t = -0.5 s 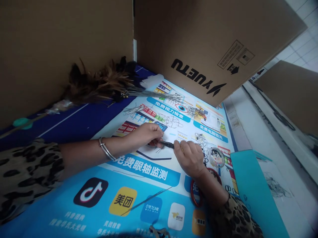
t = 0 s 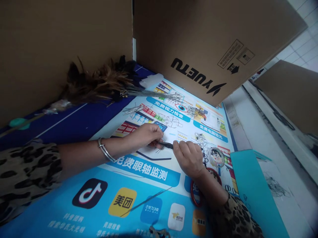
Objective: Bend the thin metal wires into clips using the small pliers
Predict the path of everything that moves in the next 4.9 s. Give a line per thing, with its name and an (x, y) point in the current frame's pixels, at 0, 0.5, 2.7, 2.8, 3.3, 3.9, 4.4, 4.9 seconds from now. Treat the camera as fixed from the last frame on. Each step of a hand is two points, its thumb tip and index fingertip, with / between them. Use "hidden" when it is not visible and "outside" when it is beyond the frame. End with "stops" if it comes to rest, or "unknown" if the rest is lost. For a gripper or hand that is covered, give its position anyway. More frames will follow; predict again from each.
small yellow-handled pliers: (170, 146) (171, 146) (175, 153) (174, 150) (177, 145) stops
thin metal wire: (160, 140) (160, 140) (163, 146) (162, 142) (163, 133) (162, 131) (161, 128) hidden
left hand: (165, 134)/(162, 137) (165, 135)/(162, 139) (164, 139)/(163, 141) (164, 136)/(163, 139) (164, 130)/(162, 134) (162, 131)/(161, 134) (159, 129)/(159, 131) unknown
right hand: (176, 148)/(173, 143) (176, 148)/(175, 143) (171, 156)/(173, 154) (172, 154)/(174, 150) (173, 148)/(175, 143) stops

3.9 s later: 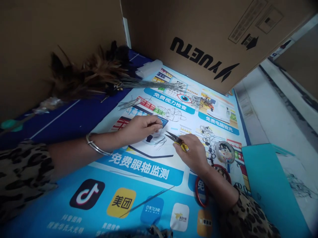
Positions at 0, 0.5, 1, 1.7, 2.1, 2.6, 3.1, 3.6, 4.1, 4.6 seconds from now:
small yellow-handled pliers: (179, 141) (178, 140) (179, 141) (177, 141) (182, 137) (179, 140) (184, 136) (178, 138) (175, 142) (176, 142)
thin metal wire: hidden hidden hidden (160, 144) (163, 139) (172, 146) (173, 133) (166, 134) (164, 139) (163, 138)
right hand: (176, 144)/(177, 138) (176, 143)/(177, 138) (175, 144)/(177, 138) (175, 144)/(176, 138) (176, 143)/(175, 138) (175, 145)/(177, 148) (182, 140)/(182, 138) (183, 142)/(182, 136) (182, 144)/(177, 139) (181, 143)/(179, 138)

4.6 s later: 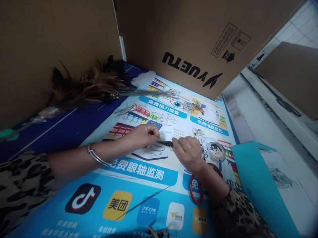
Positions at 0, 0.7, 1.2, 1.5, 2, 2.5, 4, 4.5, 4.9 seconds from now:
thin metal wire: (158, 140) (161, 137) (161, 137) (160, 137) (159, 139) (159, 141) (158, 142) (159, 145) (159, 147)
left hand: (158, 140)/(158, 139) (163, 135)/(162, 136) (163, 134)/(159, 134) (163, 132)/(158, 132) (161, 133)/(157, 132) (162, 135)/(159, 132) (163, 138)/(160, 134) (164, 143)/(162, 139) (165, 145)/(163, 143)
right hand: (175, 145)/(172, 140) (177, 142)/(177, 138) (177, 142)/(177, 138) (178, 142)/(178, 137) (178, 142)/(176, 139) (178, 143)/(175, 140) (174, 146)/(174, 146) (174, 151)/(172, 148) (175, 152)/(173, 152)

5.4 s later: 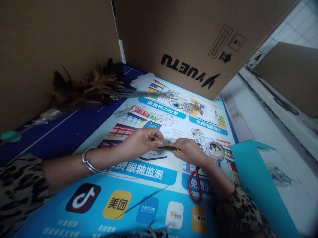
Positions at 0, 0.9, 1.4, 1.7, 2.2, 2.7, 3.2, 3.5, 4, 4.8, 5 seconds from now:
small yellow-handled pliers: (171, 148) (169, 145) (166, 146) (165, 146) (165, 145) (165, 146) (165, 145) (165, 146) (167, 149) (168, 149) (168, 143)
thin metal wire: (159, 145) (156, 141) (154, 143) (154, 143) (154, 143) (154, 142) (154, 142) (155, 141) (156, 142) (157, 144) (154, 134)
left hand: (164, 143)/(162, 142) (162, 132)/(157, 138) (162, 135)/(157, 138) (163, 135)/(157, 139) (162, 134)/(156, 138) (162, 134)/(156, 138) (161, 134)/(156, 138) (160, 133)/(156, 137) (157, 135)/(157, 139) (159, 139)/(158, 141) (156, 126)/(154, 129)
right hand: (173, 151)/(172, 150) (174, 145)/(172, 140) (172, 147)/(167, 142) (171, 147)/(167, 142) (171, 145)/(169, 142) (171, 145)/(168, 141) (171, 145)/(169, 141) (170, 146)/(169, 142) (167, 151)/(169, 150) (166, 152)/(168, 152) (168, 146)/(169, 144)

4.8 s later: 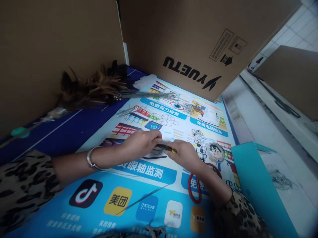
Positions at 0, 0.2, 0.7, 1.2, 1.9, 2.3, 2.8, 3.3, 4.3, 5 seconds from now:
small yellow-handled pliers: (169, 149) (169, 143) (172, 140) (173, 139) (174, 140) stops
thin metal wire: (158, 143) (155, 134) (156, 130) hidden hidden hidden hidden hidden hidden hidden
left hand: (160, 139)/(159, 141) (157, 126)/(156, 129) (157, 131)/(155, 133) (159, 140)/(159, 140) (159, 148)/(158, 147) (157, 144)/(164, 144) (158, 141)/(161, 143) (159, 142)/(164, 143) (158, 146)/(166, 146) (159, 142)/(165, 142)
right hand: (167, 152)/(168, 152) (168, 146)/(169, 144) (169, 143)/(170, 143) (170, 142)/(171, 140) (170, 143)/(171, 143) stops

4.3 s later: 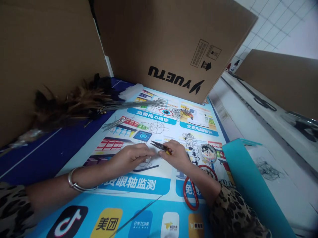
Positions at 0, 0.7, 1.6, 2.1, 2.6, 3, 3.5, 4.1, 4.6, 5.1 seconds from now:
small yellow-handled pliers: (163, 147) (164, 148) (164, 149) (160, 152) (158, 153) (157, 154) (158, 155) (158, 155) (161, 159) (160, 158)
thin metal wire: (154, 155) (151, 154) (148, 147) (146, 149) (145, 153) stops
left hand: (147, 155)/(156, 155) (148, 151)/(155, 151) (148, 140)/(147, 147) (149, 141)/(146, 143) (149, 142)/(146, 144) (148, 142)/(146, 145) (149, 142)/(146, 145) (149, 142)/(146, 145) (149, 146)/(147, 149) (149, 146)/(147, 150)
right hand: (159, 152)/(161, 151) (160, 152)/(160, 149) (161, 152)/(162, 148) (165, 152)/(162, 146) (164, 153)/(161, 149) (163, 153)/(160, 149) (163, 153)/(160, 150) (163, 154)/(161, 152) (160, 162)/(163, 167) (161, 159)/(160, 159)

